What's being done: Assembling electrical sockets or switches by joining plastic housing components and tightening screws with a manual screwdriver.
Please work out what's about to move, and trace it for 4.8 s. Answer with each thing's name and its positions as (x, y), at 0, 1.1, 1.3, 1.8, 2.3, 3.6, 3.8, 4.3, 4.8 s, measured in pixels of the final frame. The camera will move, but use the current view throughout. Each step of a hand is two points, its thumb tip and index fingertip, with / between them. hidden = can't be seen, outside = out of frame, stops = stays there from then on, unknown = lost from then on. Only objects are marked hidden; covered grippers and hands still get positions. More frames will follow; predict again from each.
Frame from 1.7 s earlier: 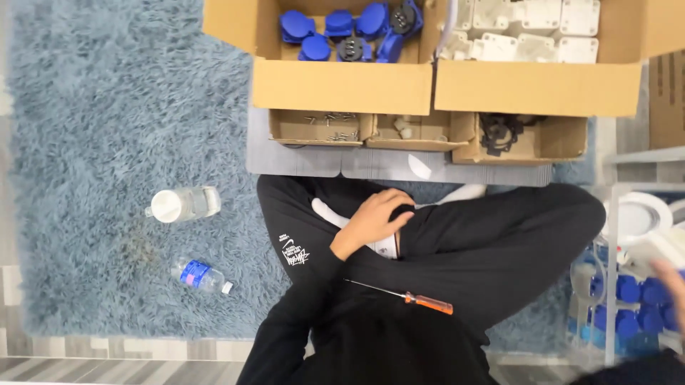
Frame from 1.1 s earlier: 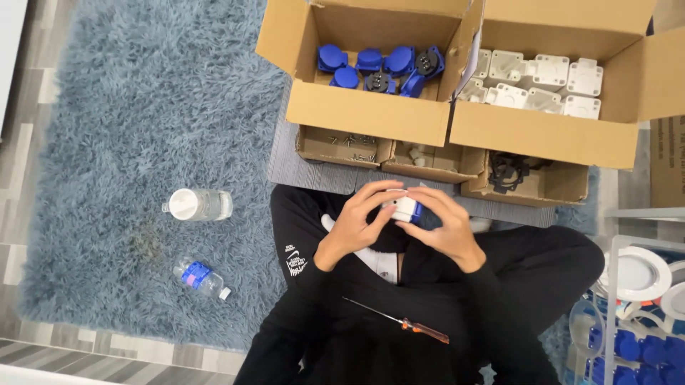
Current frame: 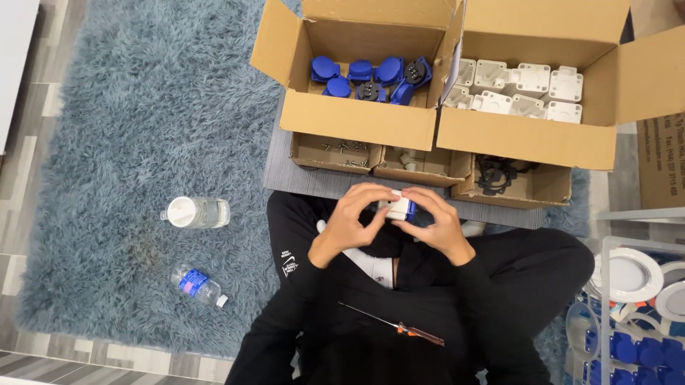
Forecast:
left hand: (388, 207)/(393, 198) (406, 205)/(395, 192) (400, 210)/(404, 197) (391, 201)/(404, 198) (408, 211)/(400, 192) (399, 204)/(397, 193) (404, 210)/(399, 192) (396, 202)/(391, 194) (374, 181)/(389, 178)

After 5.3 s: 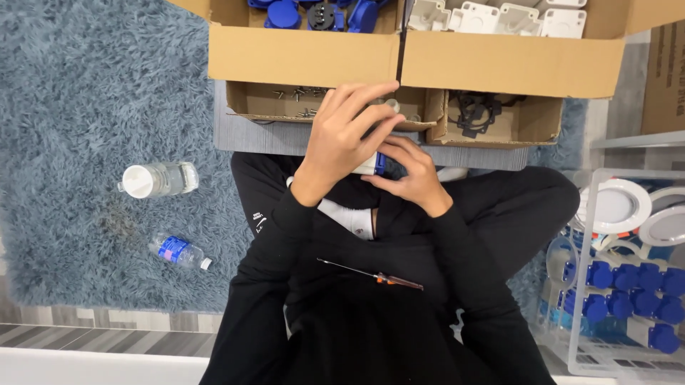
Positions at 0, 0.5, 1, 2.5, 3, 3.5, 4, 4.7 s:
white and blue socket assembly: (369, 163) (366, 161) (356, 158) (355, 161) stops
orange-handled screwdriver: (381, 278) (381, 278) (372, 282) (452, 198) (451, 194) (450, 188) stops
small translucent white threaded cap: (392, 106) (400, 124) stops
left hand: (397, 112)/(390, 116) (378, 173)/(378, 157) (370, 169)/(371, 149) (366, 178)/(367, 153) (362, 178)/(366, 153) stops
right hand: (366, 172)/(376, 146) (367, 175)/(374, 147) (380, 294)/(380, 289) (488, 201)/(480, 196) (479, 203)/(475, 189) (473, 204)/(483, 187) (478, 199)/(485, 188) (474, 199)/(477, 180)

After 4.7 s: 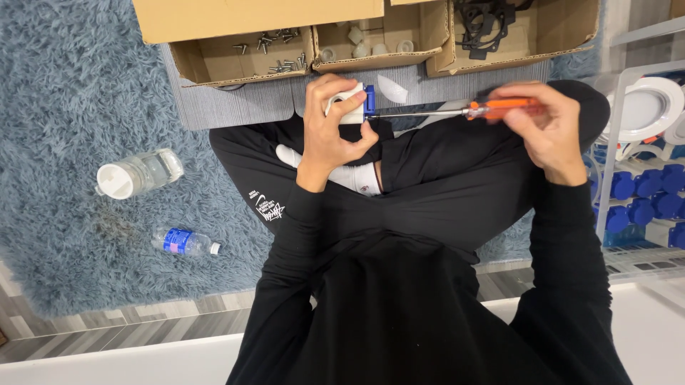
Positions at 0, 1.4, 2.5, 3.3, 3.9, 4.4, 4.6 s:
orange-handled screwdriver: (471, 110) (477, 110) (477, 110) (488, 123) (513, 125) (512, 116) (513, 116)
left hand: (366, 119)/(363, 94) (365, 119)/(362, 94) (368, 117)/(364, 91) (378, 116)/(379, 108) (314, 64)/(315, 52) (383, 117)/(371, 80) (386, 123)/(371, 75)
right hand: (502, 119)/(504, 95) (509, 110)/(513, 98) (509, 111)/(509, 101) (518, 140)/(525, 128) (543, 146)/(552, 133) (545, 136)/(555, 116) (557, 129)/(557, 112)

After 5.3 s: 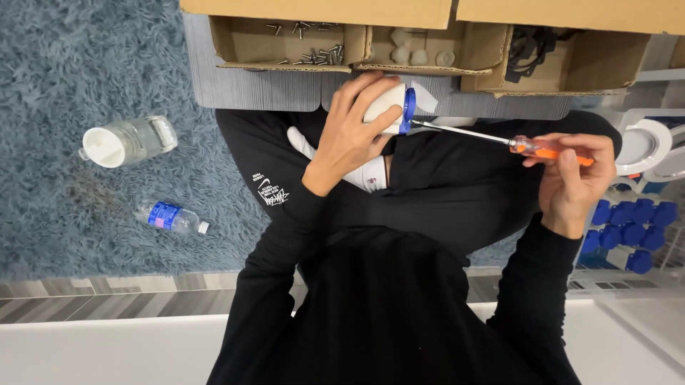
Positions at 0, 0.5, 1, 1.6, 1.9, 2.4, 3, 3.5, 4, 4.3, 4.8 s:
orange-handled screwdriver: (514, 143) (507, 140) (500, 138) (500, 140) (495, 138) (503, 127) (506, 121) (503, 118) (502, 122) (506, 118) (508, 118)
left hand: (389, 123)/(397, 108) (391, 121)/(397, 113) (384, 121)/(408, 104) (385, 123)/(412, 101) (386, 120)/(412, 99) (390, 118)/(415, 94) (390, 117)/(414, 90) stops
right hand: (569, 150)/(574, 141) (560, 141)/(560, 135) (554, 133)/(546, 134) (552, 132)/(537, 137) (538, 141)/(533, 136) (528, 148)/(542, 138) (538, 134)/(546, 121) (541, 120)/(539, 110) (549, 112)/(528, 117) (538, 131)/(539, 120) (544, 122)/(539, 113)

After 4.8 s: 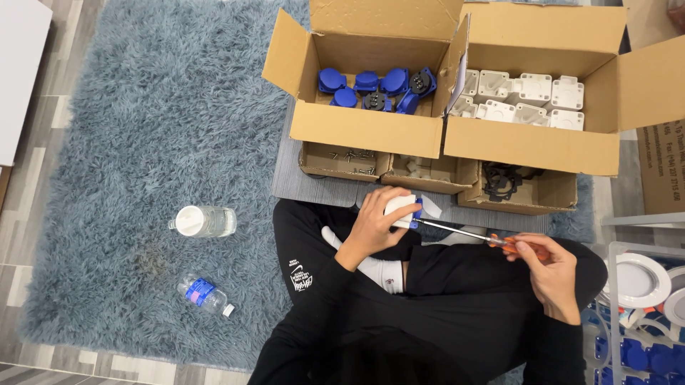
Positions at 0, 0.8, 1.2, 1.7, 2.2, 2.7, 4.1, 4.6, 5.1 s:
left hand: (403, 224)/(418, 205) (414, 230)/(418, 205) (413, 225)/(418, 206) (411, 223)/(418, 205) (411, 223)/(418, 205) (410, 226)/(417, 206) (406, 228)/(414, 207) (406, 228)/(413, 209) (410, 229)/(414, 219)
right hand: (521, 245)/(516, 239) (521, 251)/(522, 244) (518, 242)/(509, 243) (517, 247)/(512, 237) (510, 256)/(515, 240) (510, 256)/(515, 247) (500, 262)/(511, 257) (509, 250)/(507, 248) (502, 265)/(509, 250)

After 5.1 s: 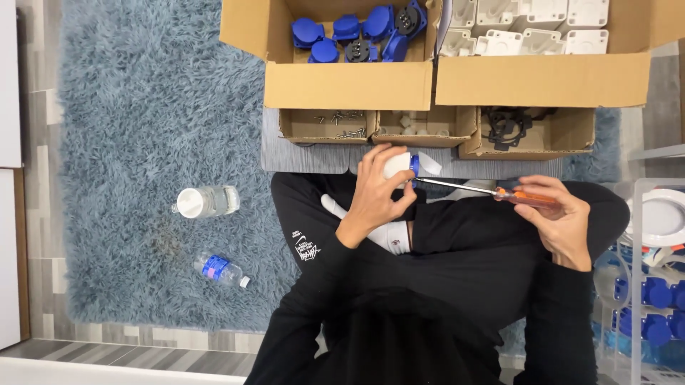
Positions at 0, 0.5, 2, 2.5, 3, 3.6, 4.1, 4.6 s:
orange-handled screwdriver: (500, 194) (497, 191) (499, 204) (511, 202) (512, 203) (525, 195) (520, 193) (515, 193)
left hand: (410, 185)/(413, 175) (409, 184)/(411, 177) (409, 182)/(410, 176) (391, 164)/(394, 160) (387, 156)/(380, 156) (420, 176)/(409, 139) (410, 172)/(414, 155) (421, 179)/(412, 166)
right hand: (517, 212)/(524, 194) (517, 204)/(521, 193) (520, 219)/(530, 210) (530, 218)/(540, 211) (532, 223)/(539, 211) (566, 206)/(567, 197) (563, 202)/(566, 194) (559, 197)/(562, 191)

